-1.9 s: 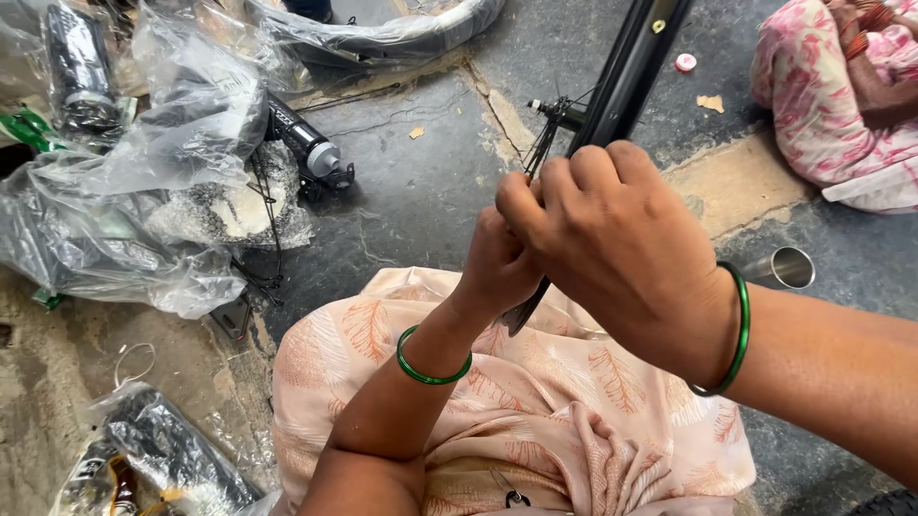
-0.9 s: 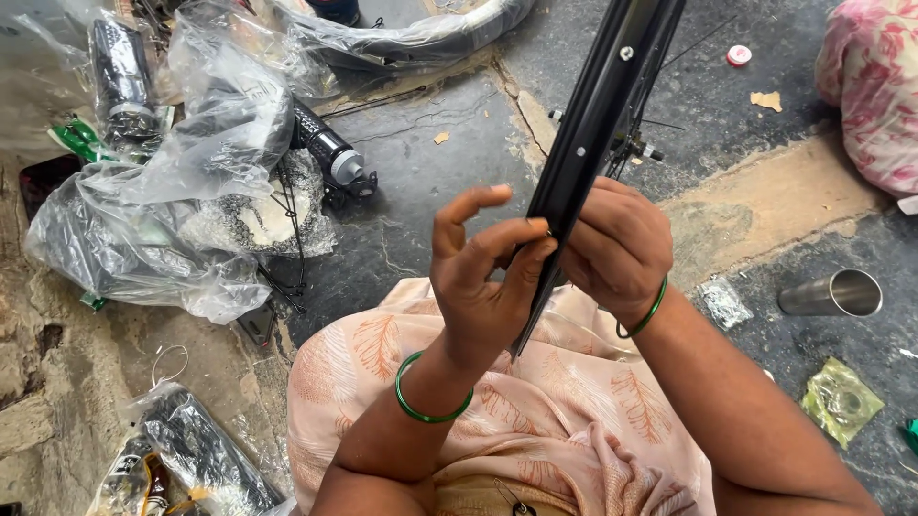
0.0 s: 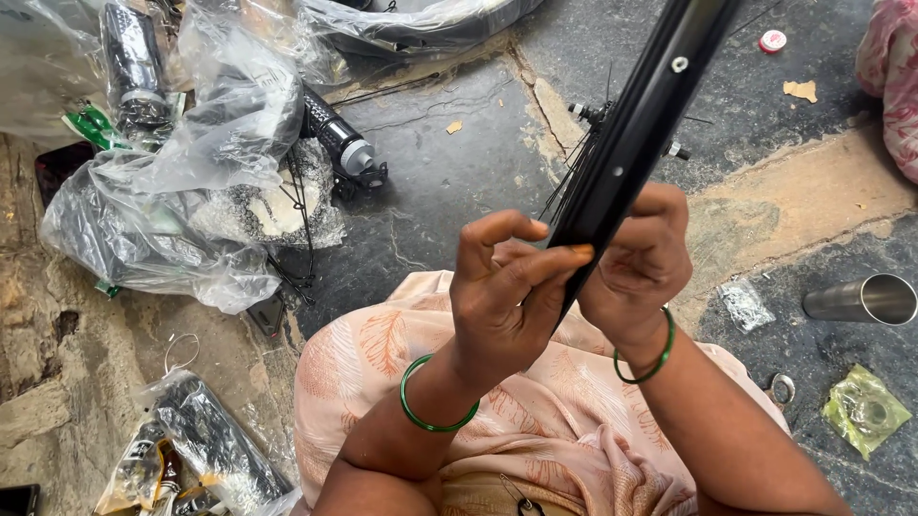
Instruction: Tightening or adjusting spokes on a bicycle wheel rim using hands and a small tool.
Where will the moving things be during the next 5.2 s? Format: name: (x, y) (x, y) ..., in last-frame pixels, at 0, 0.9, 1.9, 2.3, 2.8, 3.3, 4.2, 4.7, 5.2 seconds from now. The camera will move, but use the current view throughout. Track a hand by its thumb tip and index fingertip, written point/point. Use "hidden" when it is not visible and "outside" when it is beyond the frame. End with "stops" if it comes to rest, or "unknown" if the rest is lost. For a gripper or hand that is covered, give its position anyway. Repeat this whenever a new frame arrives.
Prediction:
black spoked bicycle wheel: (625, 136) (621, 138) (624, 138) (620, 141) (621, 136) (629, 133) (644, 151) (633, 148) (648, 146)
left hand: (568, 260)/(572, 245) (551, 265)/(561, 240) (563, 263)/(556, 250) (547, 261)/(563, 242) (546, 252)/(554, 228) (540, 280)/(488, 221) (523, 168)/(539, 129) (560, 192)/(554, 180) (559, 194)/(551, 181)
right hand: (562, 234)/(590, 228) (566, 245)/(569, 227) (552, 241)/(578, 244) (564, 236)/(567, 222) (567, 230)/(576, 210) (556, 191)/(592, 150) (585, 273)/(573, 232) (510, 323)/(544, 239) (559, 239)/(552, 232)

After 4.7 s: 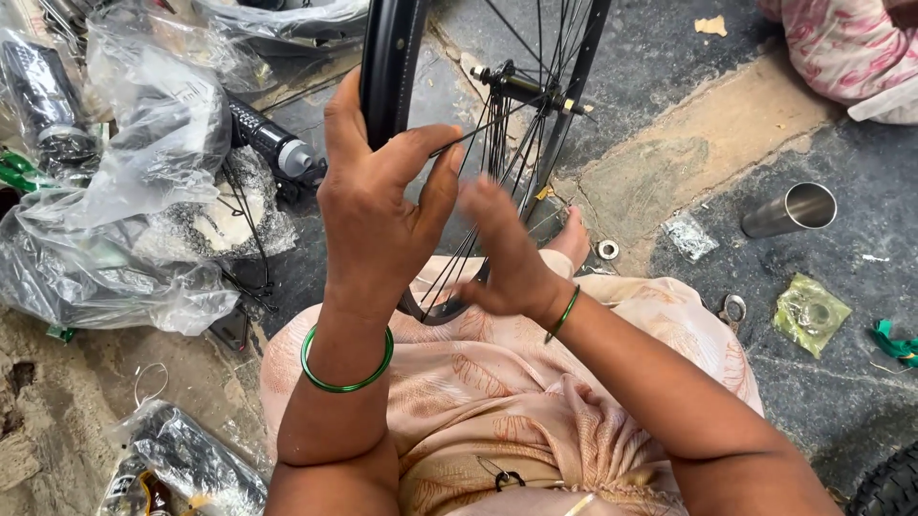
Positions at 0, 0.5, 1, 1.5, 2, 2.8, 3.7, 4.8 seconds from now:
black spoked bicycle wheel: (516, 92) (528, 86) (508, 99) (513, 110) (498, 109) (490, 81) (459, 90) (440, 99)
left hand: (459, 146)/(451, 135) (456, 147)/(448, 137) (451, 187)/(436, 106) (477, 194)/(498, 151) (458, 205)/(483, 168) (416, 222)/(423, 195) (452, 173)/(474, 122) (455, 207)/(467, 191)
right hand: (451, 286)/(464, 198) (477, 195)/(470, 190) (497, 144)/(483, 138) (496, 163)/(477, 126) (561, 220)/(570, 195) (691, 210)/(696, 205) (440, 155)/(412, 133) (414, 197)/(363, 144)

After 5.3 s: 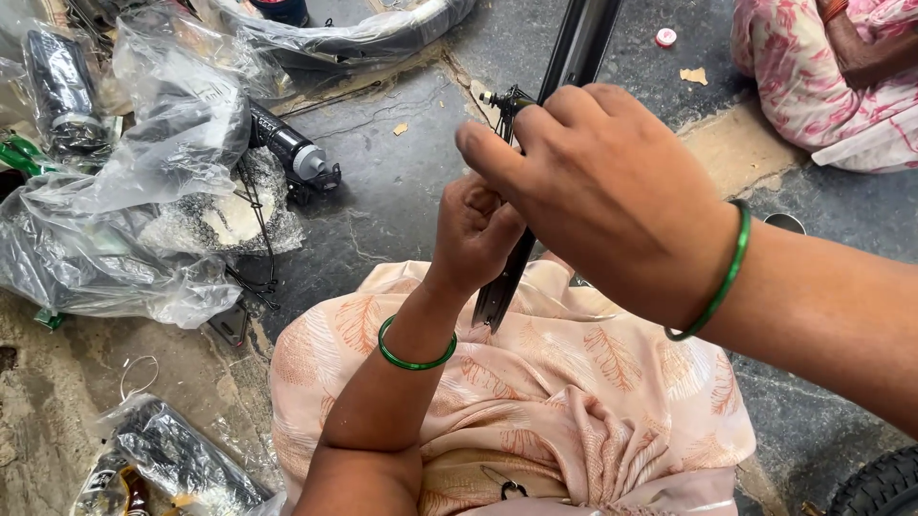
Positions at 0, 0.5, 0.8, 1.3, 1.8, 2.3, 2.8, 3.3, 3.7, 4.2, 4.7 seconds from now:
black spoked bicycle wheel: (559, 97) (555, 126) (580, 112) (593, 110) (603, 107) (609, 112) (606, 117) (597, 149) (582, 140) (575, 137) (552, 133)
small silver spoke nipple: hidden hidden hidden hidden (575, 192) (578, 203) (583, 201) (600, 179) (587, 159) (589, 141) (562, 123)
left hand: (525, 202)/(532, 198) (551, 176)/(554, 171) (562, 182)/(550, 171) (569, 196)/(564, 170) (574, 205)/(573, 176) (573, 205)/(586, 177) (547, 212)/(543, 175) (501, 270)/(531, 252) (527, 281)/(536, 255) (522, 268)/(533, 243) (517, 260)/(530, 237)

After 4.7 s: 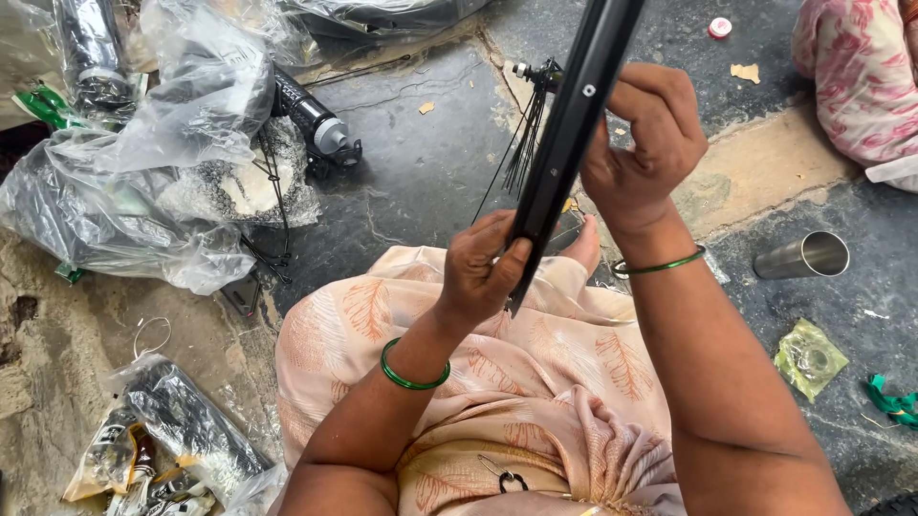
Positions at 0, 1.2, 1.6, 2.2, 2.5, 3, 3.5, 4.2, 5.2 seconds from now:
black spoked bicycle wheel: (577, 100) (581, 64) (607, 71) (554, 98) (536, 104) (553, 110) (567, 108) (607, 106) (656, 102)
small silver spoke nipple: hidden hidden (731, 209) (539, 207) hidden hidden hidden hidden hidden
left hand: (527, 241)/(543, 218) (423, 244)/(430, 259) (538, 234)/(564, 206) (550, 206)/(565, 175) (551, 209)/(561, 179) (568, 246)/(560, 195) (561, 242)/(562, 186) (571, 234)/(557, 222) (573, 259)/(588, 243)
right hand: (583, 93)/(594, 90) (715, 236)/(723, 235) (742, 212)/(743, 203) (578, 215)/(554, 184) (544, 205)/(529, 173) (538, 241)/(521, 200) (552, 247)/(512, 189) (624, 191)/(612, 170) (576, 235)/(586, 212)

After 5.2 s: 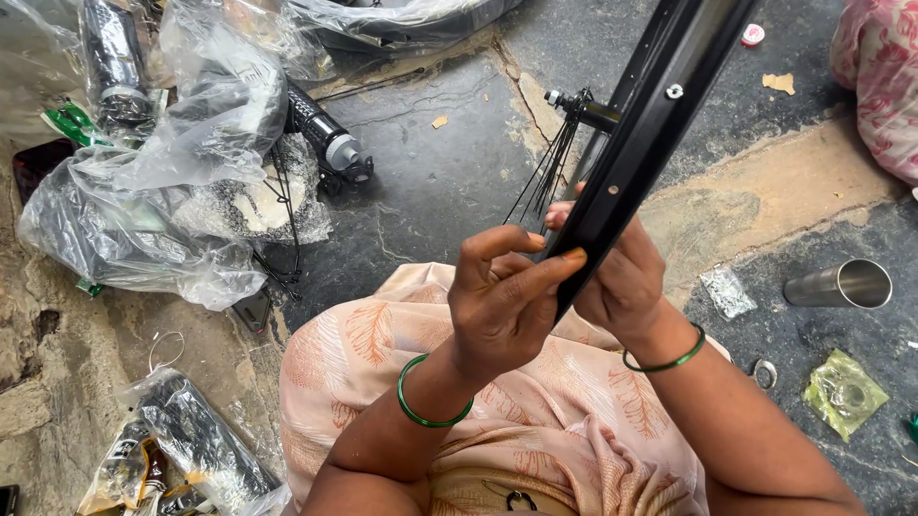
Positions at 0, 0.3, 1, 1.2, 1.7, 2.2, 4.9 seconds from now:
black spoked bicycle wheel: (631, 126) (630, 128) (622, 128) (626, 124) (623, 131) (617, 125) (627, 101)
left hand: (556, 269)/(570, 254) (563, 277)/(561, 259) (558, 280)/(557, 260) (568, 280)/(555, 267) (541, 273)/(550, 256) (537, 279)/(520, 266) (532, 23)/(493, 38)
right hand: (560, 248)/(570, 226) (549, 256)/(574, 253) (538, 263)/(571, 255) (552, 260)/(580, 243) (536, 265)/(568, 256) (546, 253)/(555, 247) (888, 158)/(889, 155)

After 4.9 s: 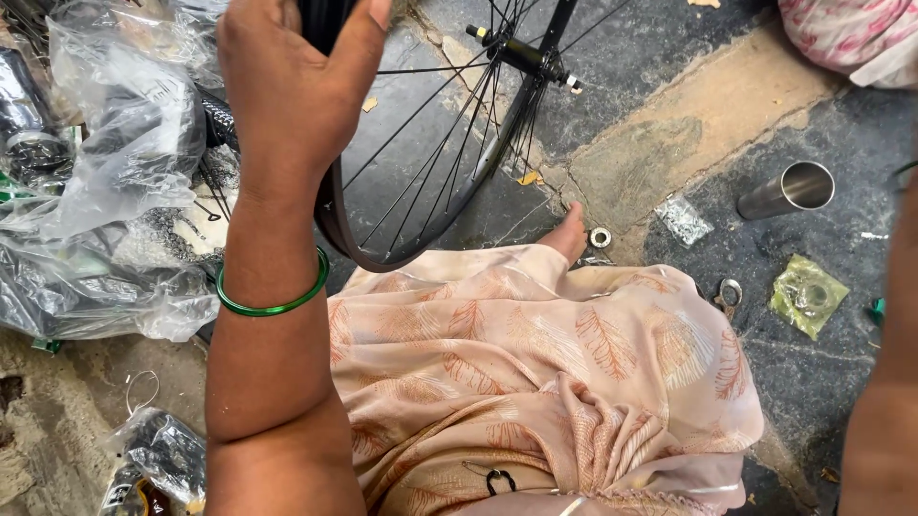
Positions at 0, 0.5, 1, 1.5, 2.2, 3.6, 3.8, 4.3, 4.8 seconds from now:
black spoked bicycle wheel: (509, 60) (495, 77) (493, 83) (474, 79) (460, 90) (494, 84) (494, 90) (498, 97) (505, 92)
left hand: outside/(346, 19) (385, 22)/(360, 22) (373, 38)/(343, 27) (343, 35)/outside (402, 99)/(399, 32) (434, 133)/(421, 44) (433, 137)/(422, 50) (428, 108)/(422, 18) (426, 96)/(419, 18)
right hand: (826, 60)/(827, 57) (514, 197)/(513, 189) (508, 138)/(515, 116) (509, 247)/(509, 236) (474, 59)/(481, 102) (514, 150)/(516, 154) (519, 145)/(509, 138) (508, 180)/(510, 170) (512, 149)/(526, 130)

